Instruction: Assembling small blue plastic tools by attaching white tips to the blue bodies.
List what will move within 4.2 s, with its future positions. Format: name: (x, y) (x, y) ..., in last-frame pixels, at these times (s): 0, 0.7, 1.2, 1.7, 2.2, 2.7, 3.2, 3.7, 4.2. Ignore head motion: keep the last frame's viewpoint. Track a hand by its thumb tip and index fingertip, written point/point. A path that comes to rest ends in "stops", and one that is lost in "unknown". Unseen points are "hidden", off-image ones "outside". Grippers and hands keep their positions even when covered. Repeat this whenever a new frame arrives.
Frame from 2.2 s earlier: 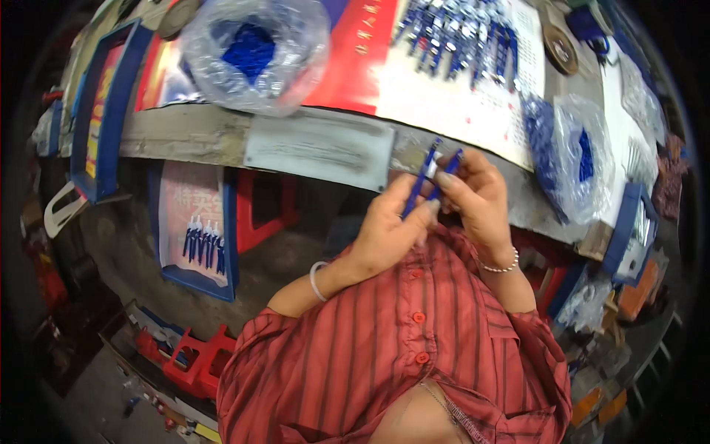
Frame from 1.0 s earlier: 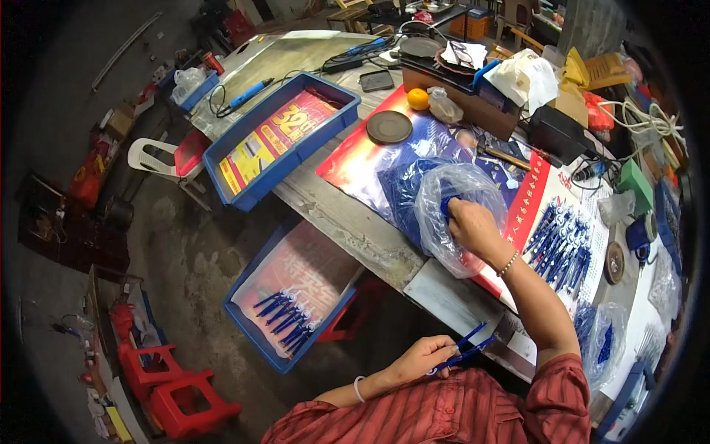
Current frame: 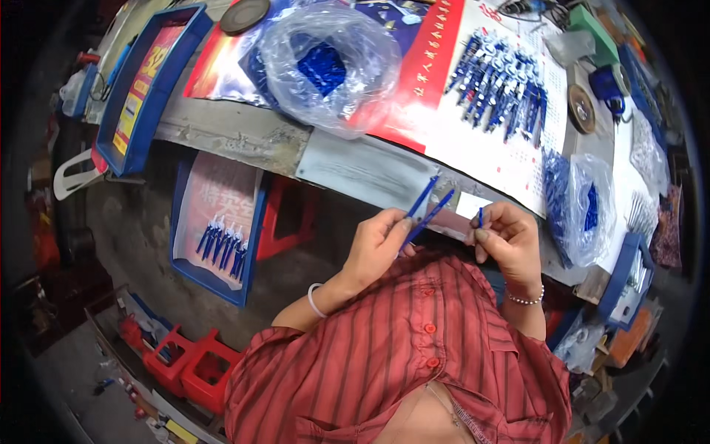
blue drawing compass: (422, 214) (454, 229) (454, 228) (453, 230) (451, 230) (453, 228) (454, 227) (474, 238) (467, 224)
small blue plastic piece: (480, 218) (484, 233) (481, 233) (469, 231) (460, 224) hidden hidden hidden hidden
left hand: (408, 224)/(415, 224) (441, 234)/(449, 233) (441, 237)/(446, 234) (439, 240)/(445, 231) (441, 242)/(450, 231) (446, 243)/(450, 232) (445, 238)/(448, 236) (459, 244)/(460, 246) (450, 232)/(452, 238)
right hand: (478, 230)/(476, 220) (483, 243)/(476, 238) (487, 228)/(477, 225) (477, 225)/(469, 216) (464, 225)/(462, 220) (470, 224)/(468, 216) (465, 227)/(485, 202) (478, 217)/(470, 225) (456, 216)/(455, 217)

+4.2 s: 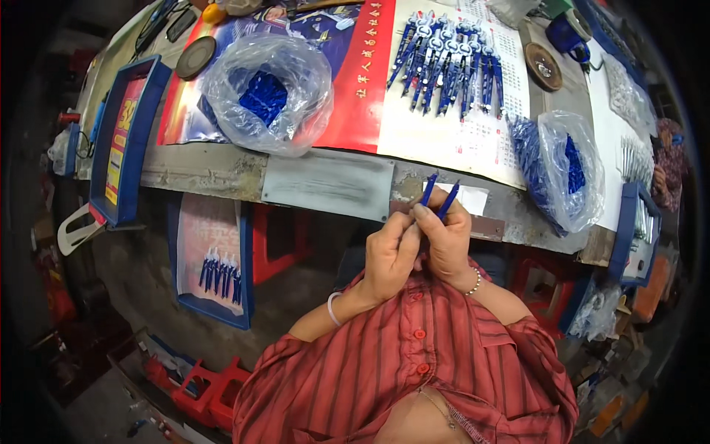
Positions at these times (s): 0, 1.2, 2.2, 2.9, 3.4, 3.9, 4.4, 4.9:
blue drawing compass: (432, 214) (420, 219) (381, 219) (419, 225) (415, 225) (415, 226) (407, 223) (413, 225)
small blue plastic piece: hidden hidden hidden (587, 174) (450, 226) (439, 225) (431, 239) (436, 227)
left hand: (416, 226)/(420, 231) (409, 229)/(415, 236) (389, 222)/(391, 208) (428, 238)/(429, 220) (424, 238)/(425, 215) (429, 243)/(427, 211) (420, 233)/(415, 207) (399, 216)/(422, 211)
right hand: (418, 208)/(417, 210) (417, 198)/(418, 208) (571, 169)/(574, 158) (592, 160)/(591, 161) (462, 202)/(464, 205) (448, 200)/(455, 207) (435, 242)/(446, 237) (448, 208)/(442, 207)

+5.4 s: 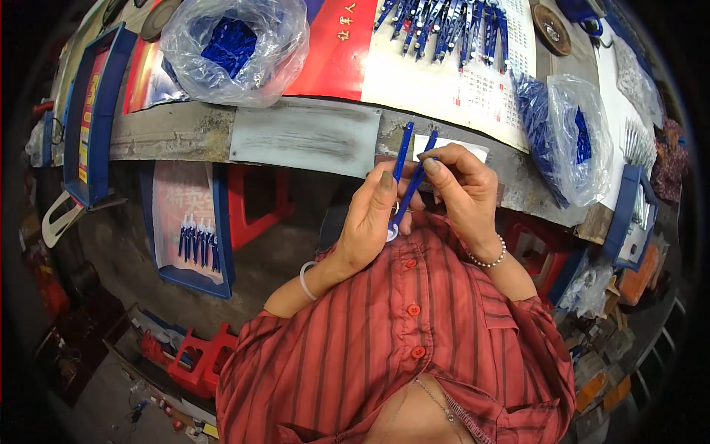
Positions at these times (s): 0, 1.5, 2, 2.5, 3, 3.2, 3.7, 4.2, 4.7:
blue drawing compass: (404, 186) (350, 195) (352, 193) (392, 178) (417, 178) (417, 177) (407, 177) stops
small blue plastic piece: hidden hidden (312, 25) (447, 108) (456, 136) (446, 141) (423, 159) (417, 158) hidden
left hand: (385, 173)/(414, 170) (337, 183)/(354, 187) (345, 184)/(358, 178) (383, 179)/(393, 167) (408, 186)/(413, 170) (409, 188)/(414, 170) (406, 193)/(409, 165) (405, 194)/(410, 168) (406, 188)/(408, 163)
right hand: (429, 163)/(423, 160) (239, 50)/(242, 45) (315, 48)/(307, 30) (441, 112)/(442, 108) (453, 137)/(452, 133) (443, 145)/(441, 140) (421, 161)/(424, 161) (415, 163)/(414, 161) (413, 160)/(412, 158)

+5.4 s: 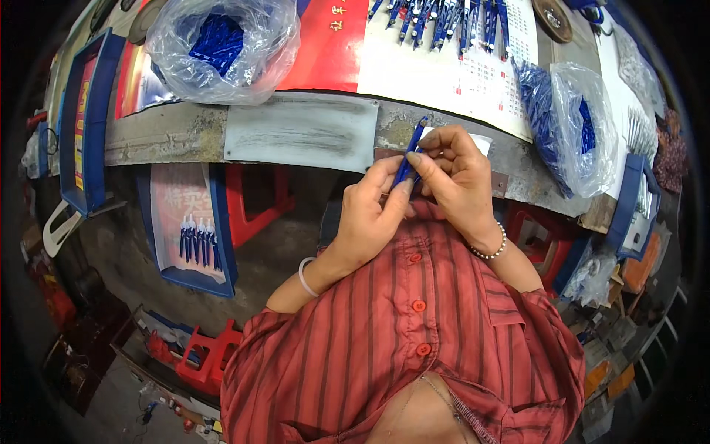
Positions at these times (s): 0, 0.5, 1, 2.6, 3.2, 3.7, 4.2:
blue drawing compass: (405, 170) (406, 173) (412, 166) (404, 174) (408, 181) (403, 177) (412, 184)
left hand: (407, 184)/(408, 167) (406, 193)/(406, 157) (399, 177)/(405, 164) (388, 173)/(395, 188) (396, 184)/(405, 195) (391, 174)/(396, 195) (401, 190)/(406, 202)
right hand: (413, 157)/(423, 144) (419, 154)/(429, 146) (425, 166)/(458, 121) (406, 187)/(404, 181) (426, 158)/(425, 166) (407, 178)/(402, 175) (408, 151)/(401, 168)

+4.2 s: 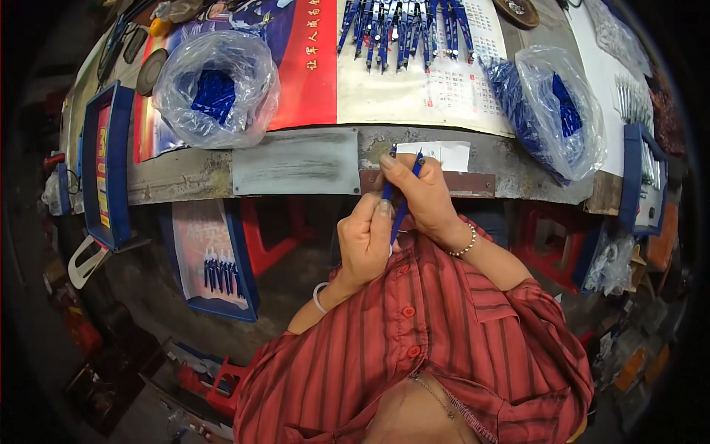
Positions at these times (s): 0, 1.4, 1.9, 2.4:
blue drawing compass: (394, 198) (398, 173) (408, 189) (429, 93)
left hand: (385, 205)/(393, 215) (394, 194)/(393, 151) (404, 199)/(406, 183) (413, 143)/(412, 113)
right hand: (383, 168)/(381, 184) (405, 176)/(411, 179) (425, 189)/(420, 166) (448, 144)/(450, 137)

